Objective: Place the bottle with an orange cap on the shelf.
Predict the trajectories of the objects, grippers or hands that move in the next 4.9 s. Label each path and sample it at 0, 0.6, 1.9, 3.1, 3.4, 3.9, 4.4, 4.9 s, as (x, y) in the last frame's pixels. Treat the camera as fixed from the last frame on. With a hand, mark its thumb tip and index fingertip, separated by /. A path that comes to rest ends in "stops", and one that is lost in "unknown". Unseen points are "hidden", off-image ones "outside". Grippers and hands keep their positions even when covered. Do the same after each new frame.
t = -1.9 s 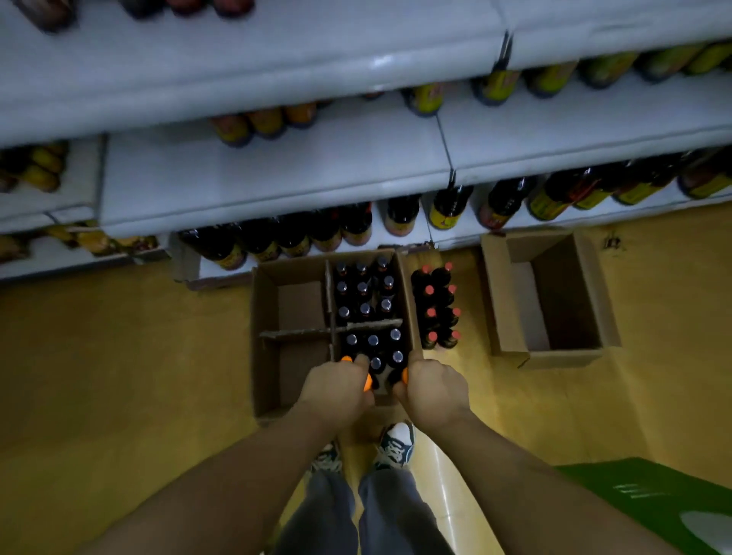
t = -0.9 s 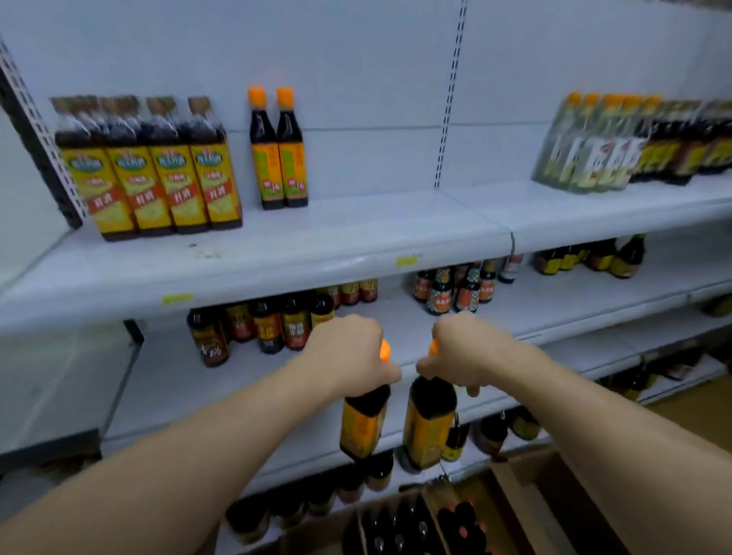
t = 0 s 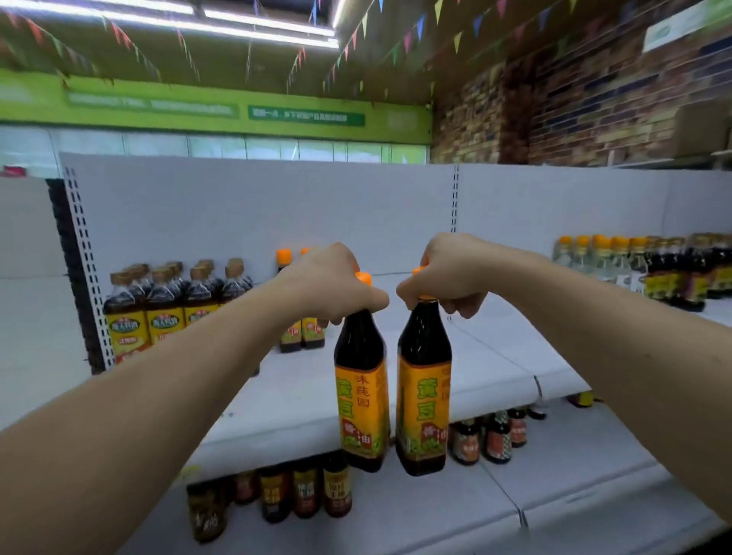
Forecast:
orange-capped soy sauce bottle: (361, 383) (298, 319) (295, 319) (298, 318) (297, 318) (291, 320) stops
orange-capped soy sauce bottle: (424, 380) (345, 318) (329, 317) (333, 300) stops
left hand: (375, 300)/(347, 299) (312, 263)/(291, 255) (307, 282)/(297, 284) (309, 284)/(299, 280) (308, 283)/(296, 281) (301, 282)/(285, 286) (297, 281)/(282, 284) (293, 280)/(278, 284)
right hand: (411, 301)/(434, 299) (340, 263)/(354, 263) (316, 302)/(333, 282) (324, 286)/(337, 271) (324, 288)/(345, 274) (292, 332)/(298, 323) (290, 326)/(294, 322) (297, 336)/(302, 333)

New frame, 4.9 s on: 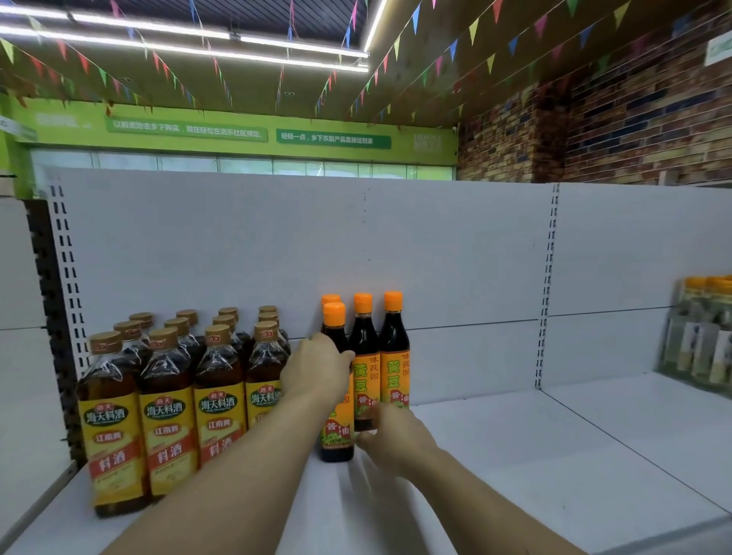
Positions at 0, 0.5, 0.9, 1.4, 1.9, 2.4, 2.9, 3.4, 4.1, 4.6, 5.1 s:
left hand: (348, 344)/(325, 347) (368, 488)/(361, 451) outside outside unknown
right hand: (354, 431)/(358, 421) (476, 527)/(472, 496) outside outside unknown

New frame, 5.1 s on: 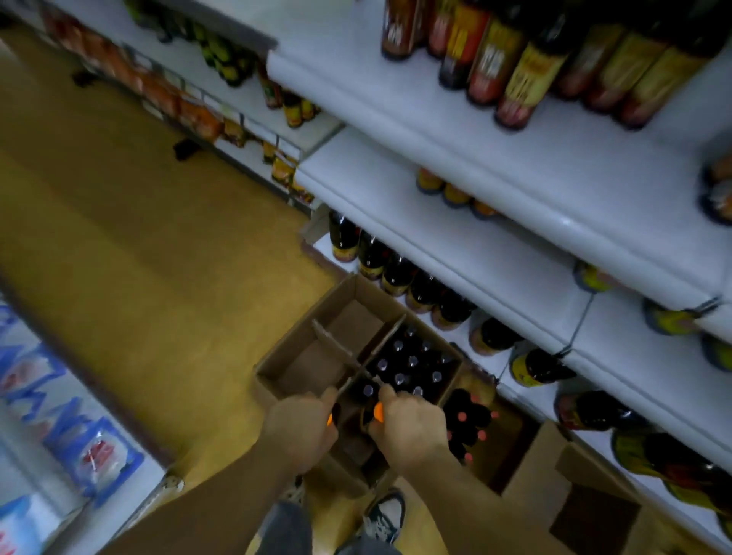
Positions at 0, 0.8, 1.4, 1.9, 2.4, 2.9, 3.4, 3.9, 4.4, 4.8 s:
orange-capped soy sauce bottle: (333, 419) (372, 278) outside outside hidden outside outside outside outside outside
orange-capped soy sauce bottle: (374, 417) (517, 316) outside hidden hidden hidden outside outside outside outside
left hand: (334, 417)/(331, 401) (434, 207)/(408, 179) outside unknown
right hand: (372, 415)/(380, 391) (530, 223)/(583, 210) unknown

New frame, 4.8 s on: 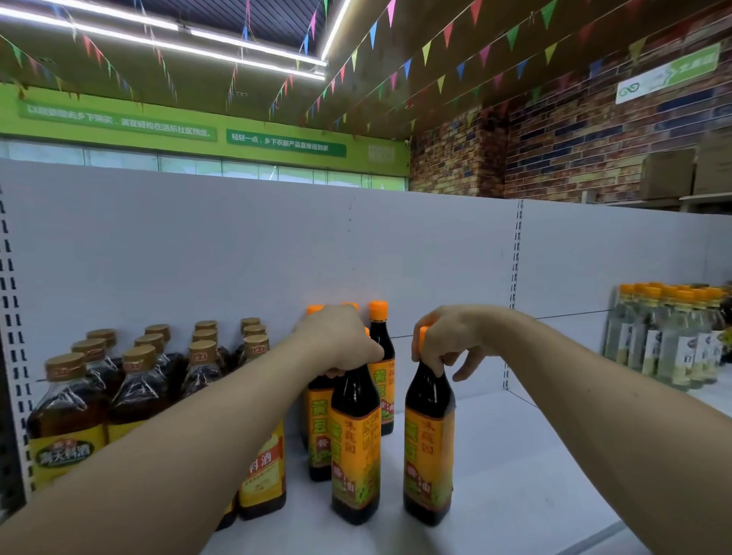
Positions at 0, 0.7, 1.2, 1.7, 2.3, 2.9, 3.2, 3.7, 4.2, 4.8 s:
orange-capped soy sauce bottle: (356, 433) (357, 434) (357, 427) (370, 413) (363, 396) (359, 393) stops
orange-capped soy sauce bottle: (429, 433) (424, 433) (426, 428) (415, 414) (397, 392) (390, 388) stops
left hand: (370, 350)/(350, 355) (387, 354)/(350, 319) (359, 472)/(349, 470) (381, 453)/(355, 469) (375, 431)/(354, 443) (367, 427)/(350, 436) (359, 425)/(351, 437) (368, 442)/(358, 450) (432, 539)/(423, 528) outside
right hand: (441, 372)/(420, 364) (424, 404)/(439, 369) (421, 441)/(444, 417) (419, 427)/(429, 412) (402, 402)/(408, 393) (394, 397)/(400, 386) (394, 396)/(399, 385) (396, 435)/(403, 433) (496, 527)/(487, 498) outside

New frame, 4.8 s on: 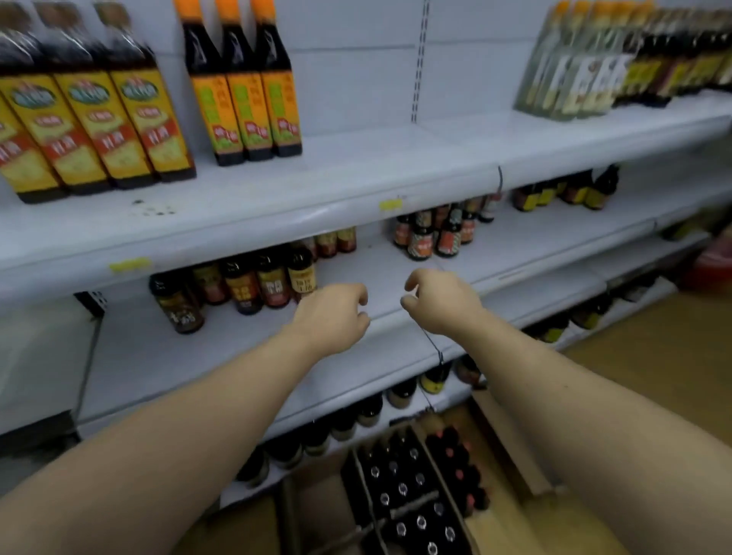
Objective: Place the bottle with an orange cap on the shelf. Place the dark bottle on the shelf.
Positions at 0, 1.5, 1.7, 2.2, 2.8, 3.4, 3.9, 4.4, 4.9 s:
dark soy sauce bottle with red and white label: (432, 547) (432, 547) (432, 547) (432, 547) outside outside (452, 524) (468, 458) (505, 339)
dark soy sauce bottle with red and white label: (451, 536) (451, 536) (451, 536) (451, 536) (450, 547) (454, 541) (472, 503) (505, 439) (556, 317)
left hand: (364, 307)/(363, 296) (451, 500)/(445, 491) (463, 528)/(452, 518) (437, 554)/(423, 535) (437, 554)/(427, 536) outside/(433, 550) (455, 522)/(445, 512) (472, 440)/(459, 442) (494, 292)/(476, 300)
right hand: (405, 292)/(410, 282) (492, 448)/(489, 444) (502, 485)/(493, 479) (456, 539)/(449, 529) (449, 539)/(442, 528) (449, 539)/(450, 529) (464, 502)/(466, 493) (502, 423)/(520, 415) (544, 271)/(567, 265)

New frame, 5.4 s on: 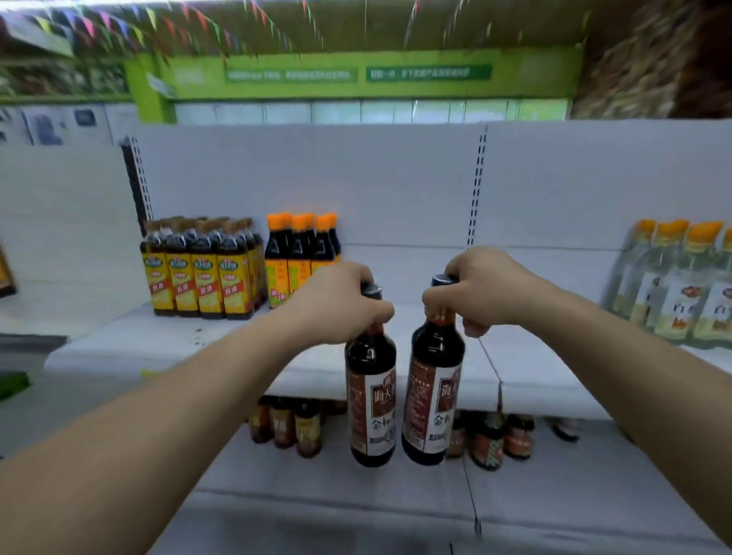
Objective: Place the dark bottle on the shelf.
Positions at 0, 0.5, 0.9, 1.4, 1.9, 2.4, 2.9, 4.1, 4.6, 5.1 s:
dark soy sauce bottle with red and white label: (372, 383) (380, 292) (380, 290) (386, 289) (385, 288) (383, 286) (375, 275) (371, 265) stops
dark soy sauce bottle with red and white label: (433, 380) (438, 290) (429, 288) (428, 289) (426, 284) (419, 281) (407, 271) (395, 264) stops
left hand: (385, 310)/(364, 309) (389, 230)/(379, 229) (388, 243)/(382, 239) (393, 242)/(392, 239) (400, 308)/(375, 278) (395, 321)/(378, 311) (384, 307)/(368, 300) (379, 298)/(364, 291) (372, 309)/(357, 300) (366, 329)/(358, 315)
right hand: (429, 306)/(450, 310) (432, 237)/(443, 237) (424, 243)/(435, 243) (413, 249)/(435, 248) (410, 300)/(440, 277) (405, 318)/(422, 301) (395, 303)/(414, 290) (383, 293)/(407, 279) (399, 314)/(408, 306) (387, 325)/(395, 323)

